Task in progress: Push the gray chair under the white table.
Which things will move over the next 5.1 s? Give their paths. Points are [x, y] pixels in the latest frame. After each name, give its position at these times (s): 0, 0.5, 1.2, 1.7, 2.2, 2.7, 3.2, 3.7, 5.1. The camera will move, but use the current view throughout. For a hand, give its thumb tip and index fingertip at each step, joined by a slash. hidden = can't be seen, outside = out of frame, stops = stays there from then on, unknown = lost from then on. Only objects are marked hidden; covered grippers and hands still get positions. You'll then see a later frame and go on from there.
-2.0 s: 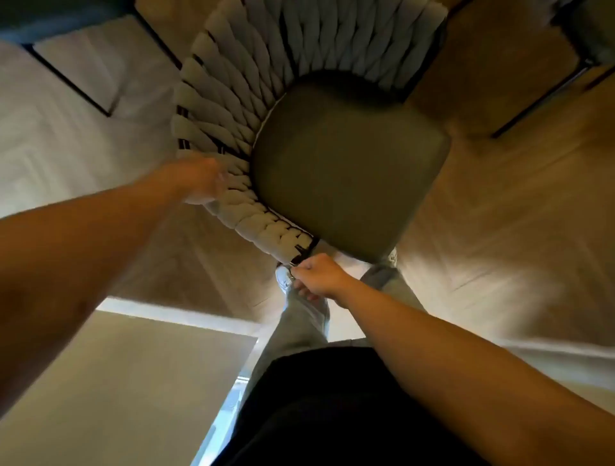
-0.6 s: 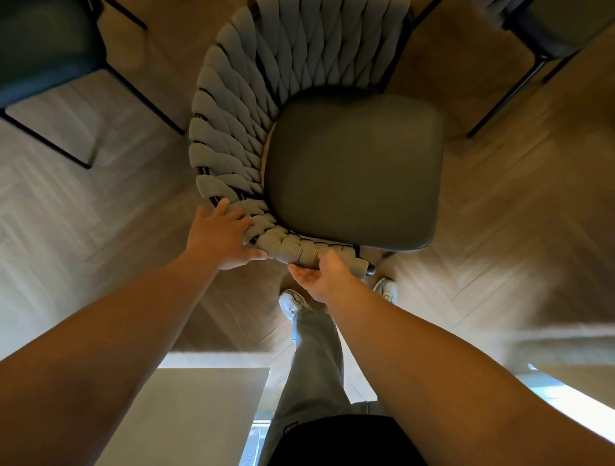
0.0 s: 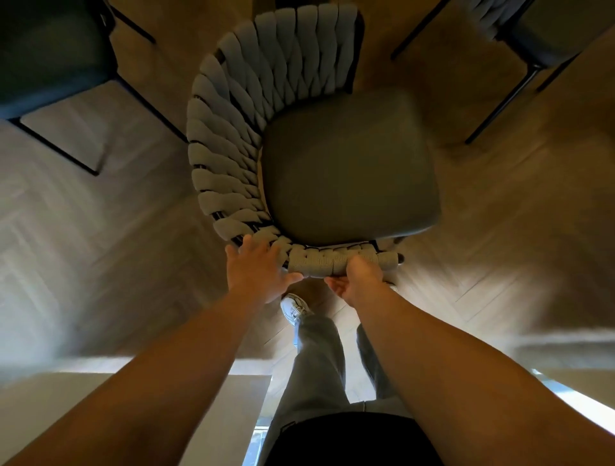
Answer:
gray woven-back chair: [322, 163] [323, 168] [319, 166] [319, 164] [305, 157] [300, 156] [298, 158] [297, 159] [284, 156]
left hand: [303, 274]/[278, 253] [248, 258]/[258, 250] [195, 201]/[220, 176] [196, 180]/[219, 167] [221, 229]/[228, 211] [230, 237]/[237, 214] [183, 151]/[156, 143] [186, 153]/[170, 147] [215, 211]/[193, 202]
right hand: [344, 266]/[345, 269] [337, 273]/[328, 279] [269, 247]/[270, 252] [261, 243]/[273, 254] [324, 237]/[338, 247] [332, 228]/[342, 236] [291, 233]/[297, 242] [281, 235]/[294, 235] [321, 218]/[330, 216]

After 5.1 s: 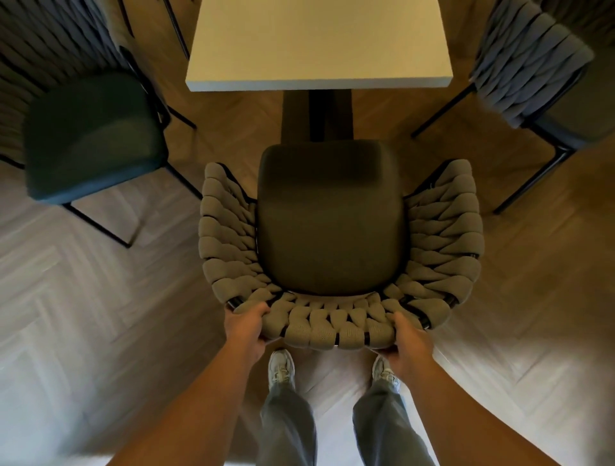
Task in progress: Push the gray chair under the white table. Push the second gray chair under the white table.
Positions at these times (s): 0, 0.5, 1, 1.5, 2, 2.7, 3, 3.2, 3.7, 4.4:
gray woven-back chair: [332, 242] [322, 242] [321, 242] [320, 248] [321, 247] [304, 235] stops
left hand: [270, 310]/[245, 296] [250, 303]/[228, 290] [244, 303]/[221, 286] [246, 320]/[222, 303] [246, 320]/[214, 309] [291, 397]/[298, 379] [282, 384]/[286, 370] [338, 367]/[337, 355] [497, 345]/[487, 335] [614, 127]/[599, 132]
right hand: [386, 319]/[393, 313] [362, 320]/[368, 313] [385, 312]/[393, 307] [388, 325]/[395, 321] [390, 327]/[395, 325] [428, 446]/[420, 442] outside outside outside outside

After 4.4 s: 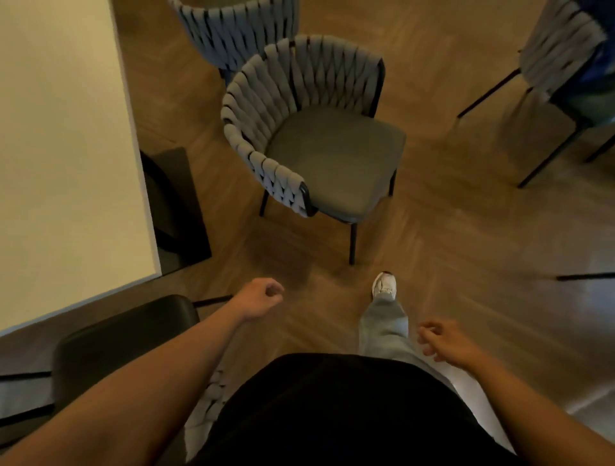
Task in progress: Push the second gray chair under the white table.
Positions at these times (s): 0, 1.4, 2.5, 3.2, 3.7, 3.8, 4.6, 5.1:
gray woven-back chair: [322, 144] [321, 140] [322, 136] [320, 127] [324, 127] [324, 128] [304, 128] [301, 129]
left hand: [280, 297]/[281, 294] [243, 117]/[222, 114] [252, 150]/[234, 146] [297, 154]/[279, 162] [266, 129]/[245, 133] [265, 134]/[247, 134] [301, 155]/[290, 164] [317, 153]/[305, 170]
right hand: [424, 333]/[419, 331] [268, 175]/[278, 170] [335, 184]/[321, 178] [384, 148]/[364, 146] [339, 141]/[331, 159] [337, 143]/[330, 159] [362, 125]/[367, 130] [360, 108]/[366, 118]

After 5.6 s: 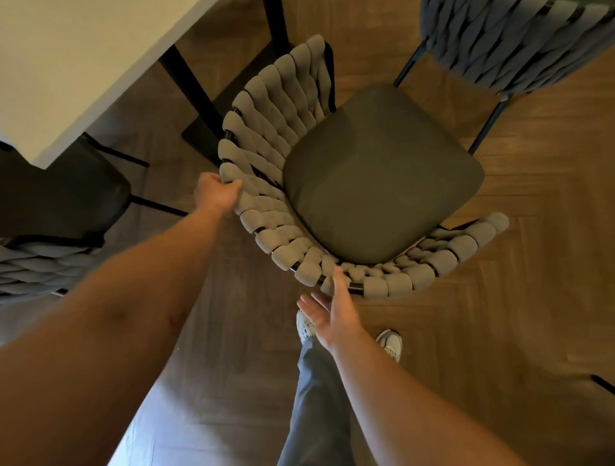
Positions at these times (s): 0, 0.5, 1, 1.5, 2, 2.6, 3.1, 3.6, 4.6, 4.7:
gray woven-back chair: [360, 184] [362, 187] [361, 189] [363, 186] [357, 184] [355, 184] [353, 184] [352, 187] [310, 185] [309, 184]
left hand: [239, 180]/[222, 179] [249, 180]/[232, 174] [252, 194]/[238, 186] [266, 224]/[249, 219] [307, 254]/[287, 265] [278, 226]/[248, 238] [295, 252]/[270, 249] [333, 264]/[309, 273] [314, 251]/[284, 274] [323, 253]/[289, 274]
right hand: [328, 268]/[322, 282] [309, 261]/[312, 268] [324, 274]/[324, 277] [370, 276]/[373, 281] [429, 246]/[432, 253] [424, 233]/[434, 243] [440, 232]/[450, 232] [459, 194]/[465, 194] [405, 153]/[404, 160] [407, 157]/[406, 161]

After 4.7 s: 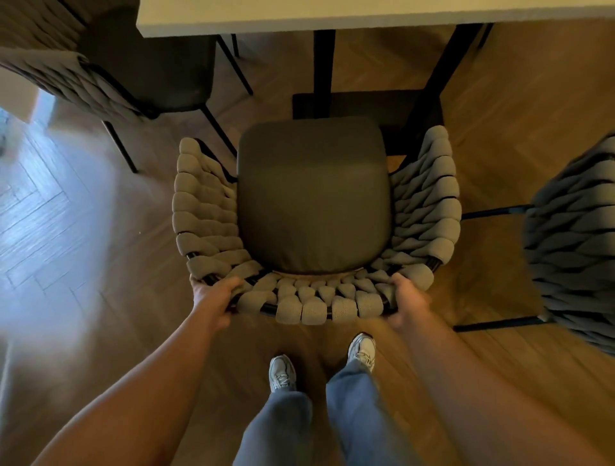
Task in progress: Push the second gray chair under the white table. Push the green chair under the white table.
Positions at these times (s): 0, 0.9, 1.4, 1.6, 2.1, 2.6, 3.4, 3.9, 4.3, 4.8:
gray woven-back chair: [315, 219] [310, 183] [311, 184] [313, 186] [313, 186] [317, 174] stops
green-seated woven-back chair: [581, 242] [581, 242] [581, 242] [581, 242] [581, 242] [581, 242] [581, 242] [581, 242] [581, 242] outside
left hand: [244, 279]/[211, 266] [234, 222]/[204, 210] [237, 226]/[207, 214] [240, 232]/[209, 217] [239, 229]/[213, 230] [234, 333]/[240, 318] [359, 412]/[361, 397] [572, 347]/[571, 342] outside outside
right hand: [383, 277]/[384, 280] [370, 230]/[380, 235] [373, 234]/[382, 237] [377, 235]/[386, 238] [380, 230]/[383, 243] [384, 360]/[389, 352] outside outside outside outside

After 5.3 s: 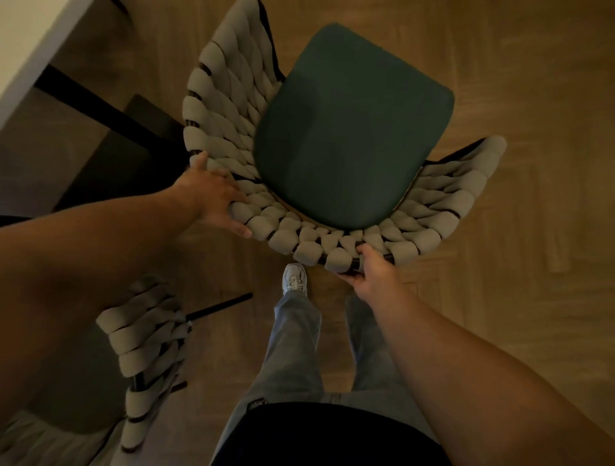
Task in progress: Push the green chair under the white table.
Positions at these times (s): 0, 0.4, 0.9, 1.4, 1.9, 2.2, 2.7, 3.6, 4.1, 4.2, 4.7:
green-seated woven-back chair: [341, 146] [325, 148] [319, 157] [311, 166] [311, 165] [309, 169] [286, 178] [272, 165] [260, 154] [257, 154] [253, 154]
left hand: [252, 232]/[250, 198] [298, 255]/[272, 226] [358, 265]/[313, 249] [293, 261]/[274, 253] [260, 264]/[236, 269] [281, 273]/[259, 279] [287, 277]/[270, 289] [287, 250]/[255, 260] [272, 234]/[244, 244] stops
right hand: [353, 247]/[358, 250] [390, 220]/[389, 222] [421, 190]/[422, 192] [421, 178]/[426, 180] [402, 210]/[404, 207] [410, 199]/[411, 197] [384, 165]/[387, 165] [369, 138]/[369, 130] [350, 122]/[351, 110] [347, 118]/[347, 108] [343, 114]/[343, 106]

